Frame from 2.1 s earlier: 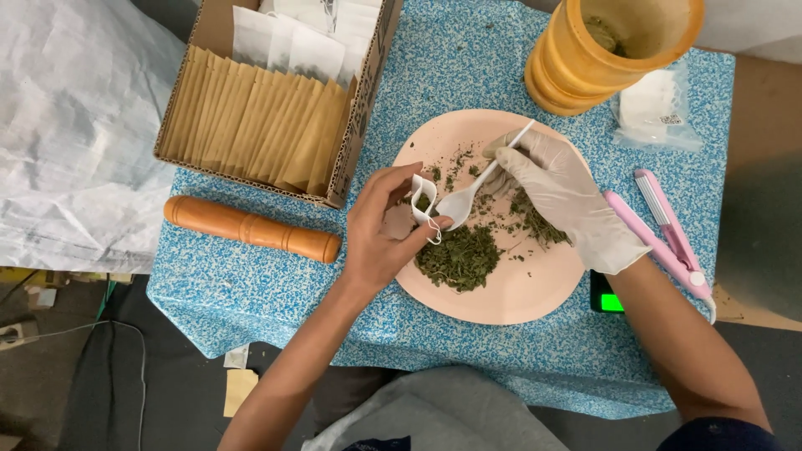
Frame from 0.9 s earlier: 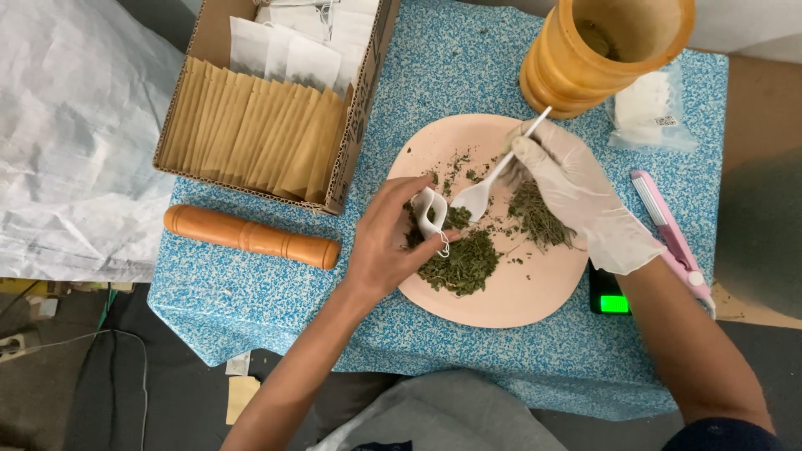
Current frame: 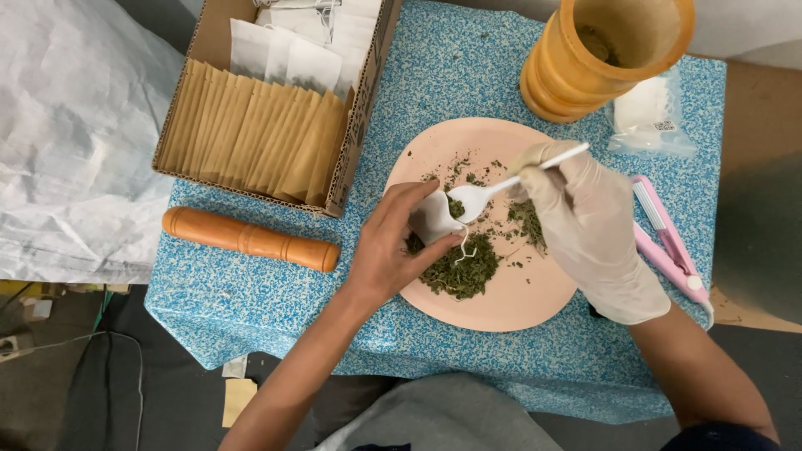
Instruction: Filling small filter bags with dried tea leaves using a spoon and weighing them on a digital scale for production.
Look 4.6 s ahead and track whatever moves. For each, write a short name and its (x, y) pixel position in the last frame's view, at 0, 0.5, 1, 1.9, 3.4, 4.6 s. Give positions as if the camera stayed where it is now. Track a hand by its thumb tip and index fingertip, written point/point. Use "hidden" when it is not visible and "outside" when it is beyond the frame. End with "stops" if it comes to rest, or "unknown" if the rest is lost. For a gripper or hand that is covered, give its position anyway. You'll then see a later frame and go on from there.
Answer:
white plastic spoon: (505, 184) (493, 211) (508, 203) (474, 229) stops
small white filter bag: (435, 218) (430, 212) (413, 221) (497, 182) (624, 265) (627, 266)
left hand: (457, 237)/(438, 180) (449, 233)/(431, 175) (439, 219)/(427, 196) (462, 225)/(462, 205) (628, 261)/(634, 234) (607, 256)/(624, 232)
right hand: (535, 169)/(522, 168) (508, 215)/(500, 199) (519, 234)/(507, 218) (482, 212)/(493, 179) (622, 273)/(656, 240) (676, 326)/(646, 308)

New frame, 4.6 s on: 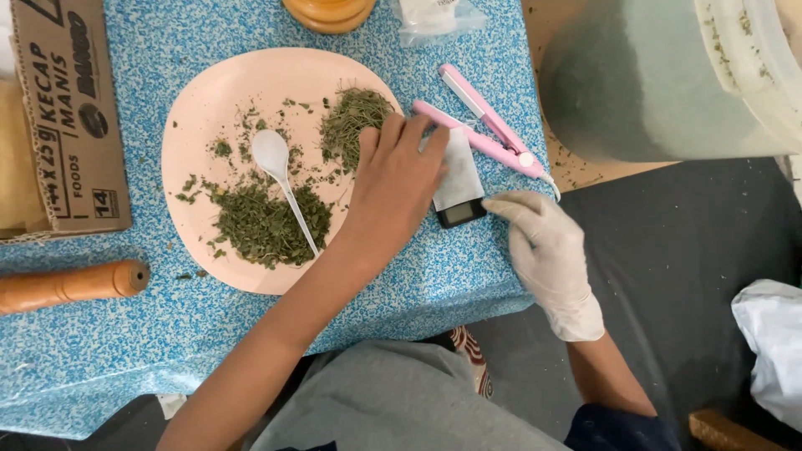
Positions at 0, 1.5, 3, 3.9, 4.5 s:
left hand: (438, 166)/(443, 135) (440, 133)/(448, 136) (431, 144)/(421, 135) (432, 144)/(421, 139) (436, 146)/(431, 141)
right hand: (518, 213)/(485, 206) (474, 171)/(484, 152) (500, 168)/(502, 150) (494, 169)/(493, 151) (501, 167)/(500, 151)

